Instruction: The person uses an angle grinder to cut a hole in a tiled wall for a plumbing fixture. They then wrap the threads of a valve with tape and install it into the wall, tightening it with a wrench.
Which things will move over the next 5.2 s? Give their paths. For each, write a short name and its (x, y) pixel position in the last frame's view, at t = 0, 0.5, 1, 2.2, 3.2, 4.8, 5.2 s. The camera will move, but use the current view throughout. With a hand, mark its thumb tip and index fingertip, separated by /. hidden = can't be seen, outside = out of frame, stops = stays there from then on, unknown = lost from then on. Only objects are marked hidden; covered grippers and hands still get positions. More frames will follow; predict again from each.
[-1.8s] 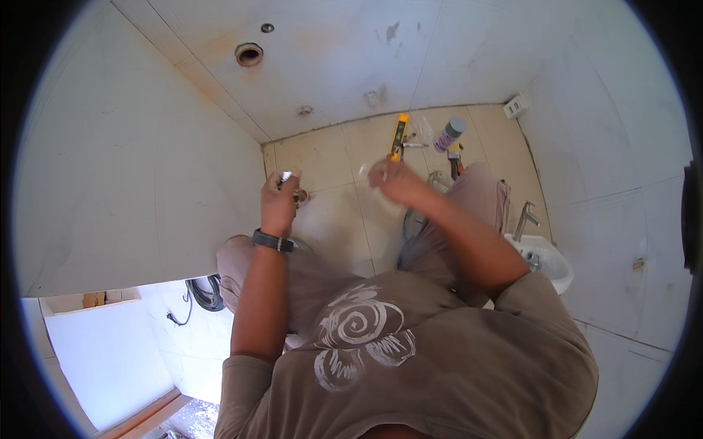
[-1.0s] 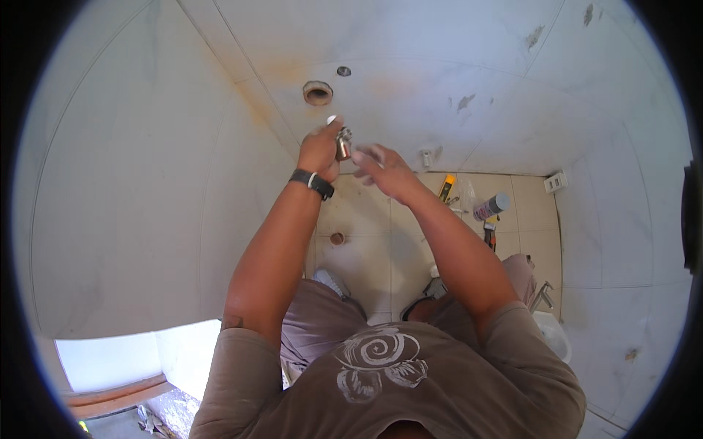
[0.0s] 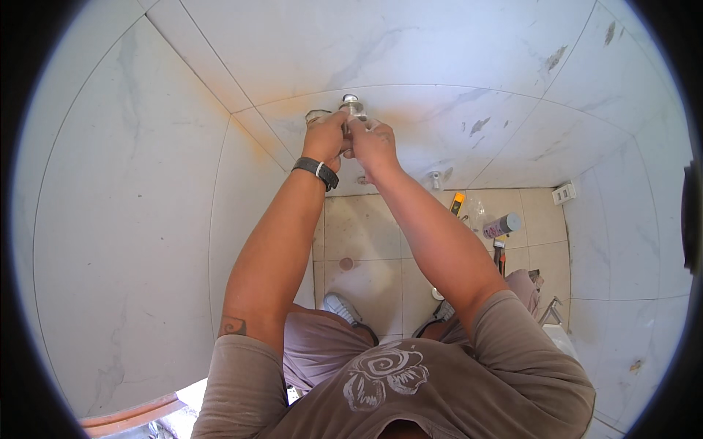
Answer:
chrome angle valve with red cap: (353, 112) (348, 117) (348, 116) (339, 115) (344, 117) (349, 120) (349, 112)
left hand: (344, 107)/(351, 116) (344, 105)/(349, 114) (344, 103)/(351, 112) (327, 119)/(333, 118) (337, 107)/(335, 104) (340, 134)/(342, 121) (339, 117)/(347, 120)
right hand: (349, 116)/(346, 130) (356, 111)/(345, 118) (358, 110)/(345, 115) (337, 108)/(327, 116) (334, 96)/(338, 119) (333, 116)/(332, 127) (336, 108)/(336, 121)

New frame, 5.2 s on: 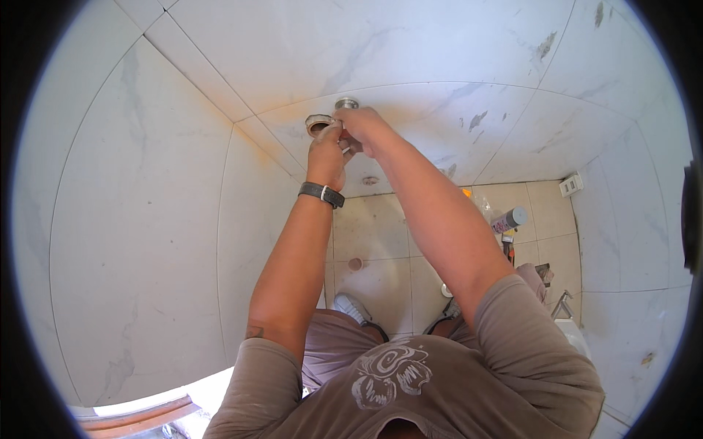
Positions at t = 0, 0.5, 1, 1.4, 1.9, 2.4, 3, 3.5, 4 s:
chrome angle valve with red cap: (347, 116) (345, 118) (349, 118) (347, 118) hidden hidden (318, 117) (302, 122) (336, 122)
wrench with orange and black handle: (511, 252) (511, 252) (511, 252) (511, 252) (511, 252) (511, 252) (511, 252) (503, 259) (553, 210)
left hand: (337, 121)/(345, 124) (330, 123)/(341, 123) (355, 129)/(347, 114) (340, 116)/(355, 120) (343, 114)/(363, 102) (342, 98)/(353, 92) (320, 102)/(330, 105) (305, 106)/(314, 107) (332, 108)/(345, 107)
right hand: (335, 113)/(336, 125) (337, 112)/(342, 123) (346, 107)/(346, 118) (355, 113)/(370, 122) (327, 120)/(342, 113) (340, 115)/(353, 105) (501, 218)/(508, 224) (500, 277)/(509, 273) (553, 237)/(560, 236)

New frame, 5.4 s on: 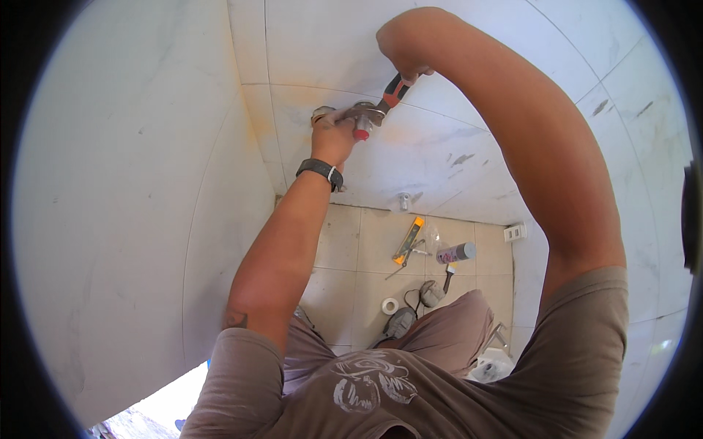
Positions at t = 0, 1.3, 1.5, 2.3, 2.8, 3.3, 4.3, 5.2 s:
wrench with orange and black handle: (392, 92) (414, 120) (403, 136) (400, 149) (398, 156) (396, 93) (387, 79) (394, 82)
left hand: (351, 120)/(352, 112) (348, 122)/(351, 122) (354, 125)/(349, 119) (360, 136)/(353, 102) (353, 132)/(341, 114) (355, 109)/(351, 100) (347, 113)/(347, 111) (361, 126)/(361, 119)
right hand: (413, 73)/(419, 64) (443, 124)/(448, 116) (427, 151)/(437, 147) (308, 169)/(311, 153) (421, 170)/(415, 159) (417, 83)/(420, 80) (398, 82)/(405, 57) (402, 86)/(416, 69)

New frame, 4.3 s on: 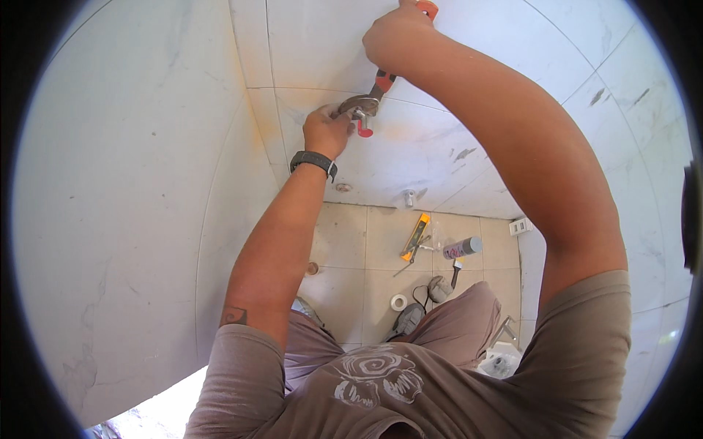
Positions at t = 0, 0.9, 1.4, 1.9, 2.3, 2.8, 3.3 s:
wrench with orange and black handle: (384, 80) (390, 83) (403, 89) (409, 94) (412, 99) (372, 155) (365, 135)
left hand: (348, 114)/(348, 112) (362, 126)/(362, 120) (363, 127)/(364, 118) (364, 127)/(363, 118) (367, 126)/(364, 116) (369, 137)/(359, 107) (352, 138)/(362, 108)
right hand: (395, 82)/(401, 57) (399, 86)/(413, 68) (437, 76)/(430, 80) (447, 86)/(433, 85) (450, 98)/(439, 94) (369, 171)/(373, 166) (291, 165)/(291, 161)

